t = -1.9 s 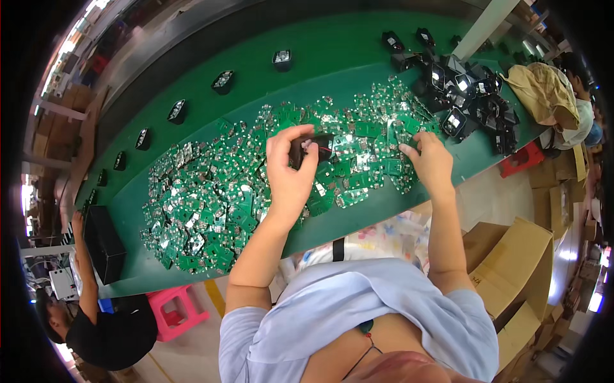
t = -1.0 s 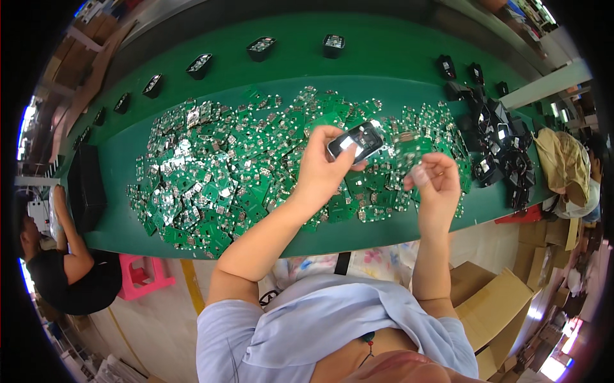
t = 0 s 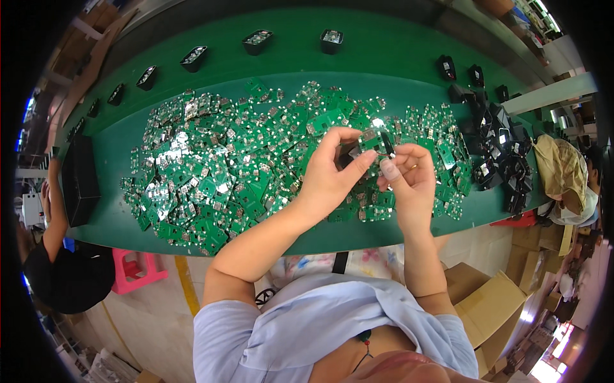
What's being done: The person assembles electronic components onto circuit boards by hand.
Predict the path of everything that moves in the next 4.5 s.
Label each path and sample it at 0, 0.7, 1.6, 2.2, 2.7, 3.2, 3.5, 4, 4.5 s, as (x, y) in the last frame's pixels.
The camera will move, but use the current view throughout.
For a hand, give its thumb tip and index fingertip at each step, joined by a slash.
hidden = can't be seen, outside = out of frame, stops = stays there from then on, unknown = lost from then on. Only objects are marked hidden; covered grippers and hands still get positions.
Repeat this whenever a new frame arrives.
black plastic housing: (349, 155) (356, 159) (353, 161) (356, 164) (357, 165) (355, 158) (365, 164) (379, 158) (379, 156)
green circuit board: (376, 146) (381, 153) (377, 153) (377, 152) (380, 159) (379, 149) (389, 159) (368, 186) (386, 163)
left hand: (370, 150)/(364, 134) (374, 167)/(384, 161) (371, 159)/(374, 133) (372, 159)/(374, 138) (372, 159)/(372, 138) (369, 152)/(369, 129) (375, 167)/(376, 131) (378, 173)/(378, 157) (377, 160)/(374, 154)
right hand: (386, 162)/(396, 147) (392, 169)/(402, 169) (387, 171)/(391, 167) (388, 173)/(386, 164) (391, 164)/(378, 154) (384, 154)/(382, 142) (409, 162)/(420, 143) (386, 185)/(388, 170) (393, 170)/(400, 164)

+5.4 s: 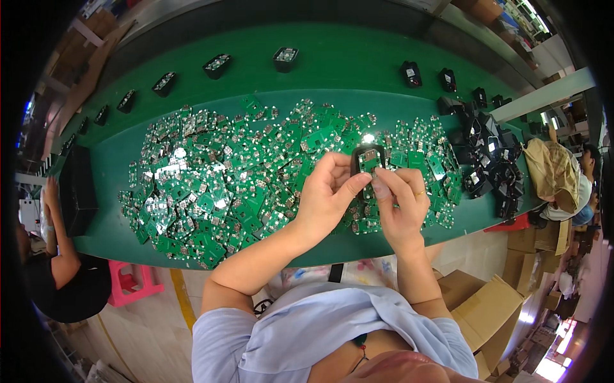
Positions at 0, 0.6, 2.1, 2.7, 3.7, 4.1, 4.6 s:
black plastic housing: (368, 165) (373, 171) (363, 162) (366, 118) (315, 57) stops
black plastic housing: (411, 74) (411, 74) (411, 74) (411, 74) (365, 84) (363, 96) (368, 154)
green circuit board: (369, 165) (375, 170) (363, 159) (367, 115) (315, 54) stops
left hand: (366, 173)/(359, 164) (372, 183)/(363, 171) (370, 155)/(369, 149) (376, 115)/(369, 105) (366, 72)/(365, 69) (353, 97)/(360, 80) (342, 143)/(350, 131)
right hand: (376, 180)/(381, 168) (377, 183)/(382, 174) (378, 186)/(376, 173) (382, 131)/(381, 111) (370, 79)/(370, 76) (379, 94)/(377, 90) (390, 190)/(415, 151)

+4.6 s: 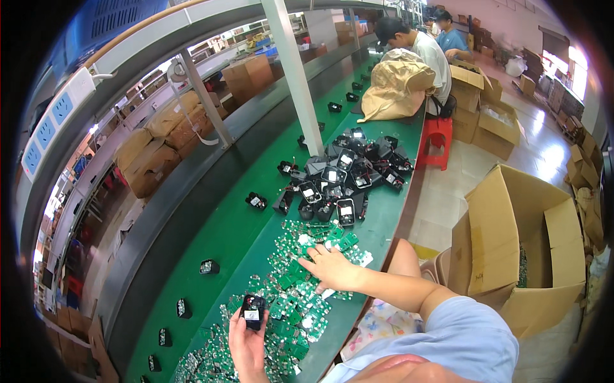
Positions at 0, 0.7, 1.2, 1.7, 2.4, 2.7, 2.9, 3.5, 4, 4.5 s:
black plastic housing: (253, 311) (255, 313) (261, 321) (275, 320) (270, 321) (274, 323) (275, 321) (267, 328) (273, 331) (259, 333)
green circuit board: hidden hidden (283, 250) (281, 273) (279, 308) (279, 303) (279, 299) (276, 311) (281, 316) (275, 316)
left hand: (243, 317)/(244, 304) (252, 317)/(253, 305) (261, 321)/(261, 310) (270, 320)/(266, 312) (272, 319)/(270, 309) (274, 318)/(272, 308) (275, 318)/(272, 308) (273, 317)/(270, 311) (287, 320)/(278, 313) (279, 323)/(274, 319)
right hand: (319, 289)/(298, 256) (285, 250)/(283, 241) (279, 251)/(279, 244) (287, 302)/(281, 294) (286, 301)/(283, 296) (285, 296)/(283, 292) (284, 292)/(283, 289) (289, 310)/(287, 303) (287, 317)/(281, 316) (288, 316)/(286, 312)

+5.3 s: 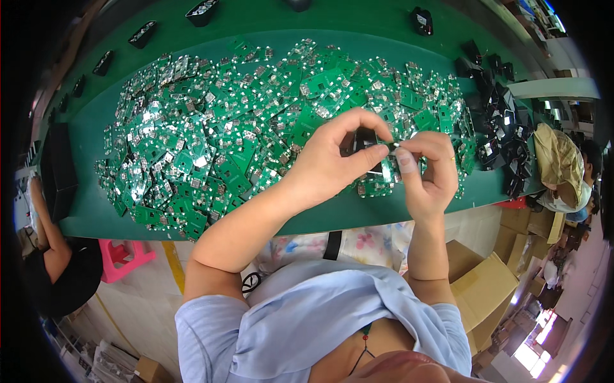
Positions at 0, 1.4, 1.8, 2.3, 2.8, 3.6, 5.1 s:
black plastic housing: (361, 144) (356, 147) (344, 144) (365, 134) (367, 133) (381, 133) outside
black plastic housing: (421, 21) (421, 21) (421, 21) (421, 21) (421, 21) (421, 21) (390, 39)
green circuit board: (387, 158) (382, 136) (368, 128) (407, 136) (367, 161) (382, 127) outside
left hand: (387, 152)/(385, 135) (374, 142)/(379, 112) (368, 140)/(378, 109) (365, 142)/(375, 100) (374, 147)/(371, 126) (380, 140)/(375, 119) (371, 38)/(365, 19)
right hand: (396, 151)/(404, 143) (399, 147)/(397, 117) (379, 138)/(382, 117) (423, 146)/(433, 130) (381, 180)/(389, 162) (387, 149)/(400, 128) (395, 53)/(411, 59)

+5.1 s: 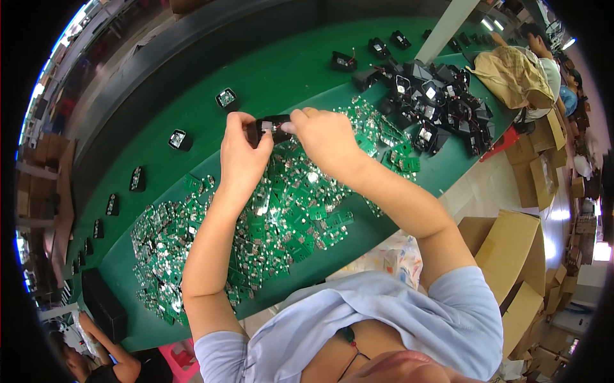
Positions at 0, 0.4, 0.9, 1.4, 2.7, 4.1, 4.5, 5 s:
black plastic housing: (271, 129) (270, 181) (266, 199) (287, 215) (284, 215) (285, 221) stops
green circuit board: hidden hidden hidden (377, 143) (299, 198) (303, 209) stops
left hand: (265, 130)/(252, 118) (263, 183)/(255, 161) (261, 195)/(264, 187) (282, 209)/(282, 201) (299, 205)/(293, 199) (302, 213)/(299, 206) (296, 215)/(289, 195) (296, 216)/(289, 194)
right hand: (287, 129)/(304, 123) (286, 176)/(284, 160) (367, 153)/(372, 134) (378, 144)/(376, 136) (315, 212)/(321, 187) (310, 212)/(310, 204) (317, 211)/(316, 209) (320, 212)/(315, 209)

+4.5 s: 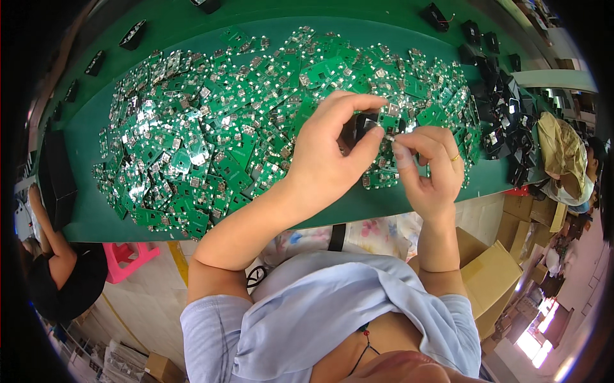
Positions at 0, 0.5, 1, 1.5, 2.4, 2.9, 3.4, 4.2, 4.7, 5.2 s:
black plastic housing: (359, 130) (360, 133) (362, 136) (360, 132) (384, 110) (404, 113) (388, 113) (386, 124) (402, 94) outside
black plastic housing: (435, 17) (435, 17) (435, 17) (435, 17) (435, 17) (435, 17) (435, 17) (435, 17) (435, 17) (393, 11)
green circuit board: (388, 124) (388, 124) (389, 124) (390, 123) (412, 101) (405, 131) (383, 138) (390, 122) (403, 90) outside
left hand: (375, 132)/(380, 105) (376, 133)/(385, 103) (376, 134)/(390, 105) (376, 131)/(385, 99) (385, 124)/(387, 78) (397, 118)/(396, 103) (396, 126)/(396, 104) (390, 141)/(381, 104) (398, 88)/(394, 64) outside
right hand: (399, 142)/(406, 138) (398, 144)/(405, 138) (398, 145)/(402, 139) (403, 143)/(412, 109) (421, 115)/(432, 88) (421, 142)/(426, 123) (397, 161)/(399, 144) (397, 134)/(401, 127) (404, 106)/(415, 66) (412, 8)/(416, 13)

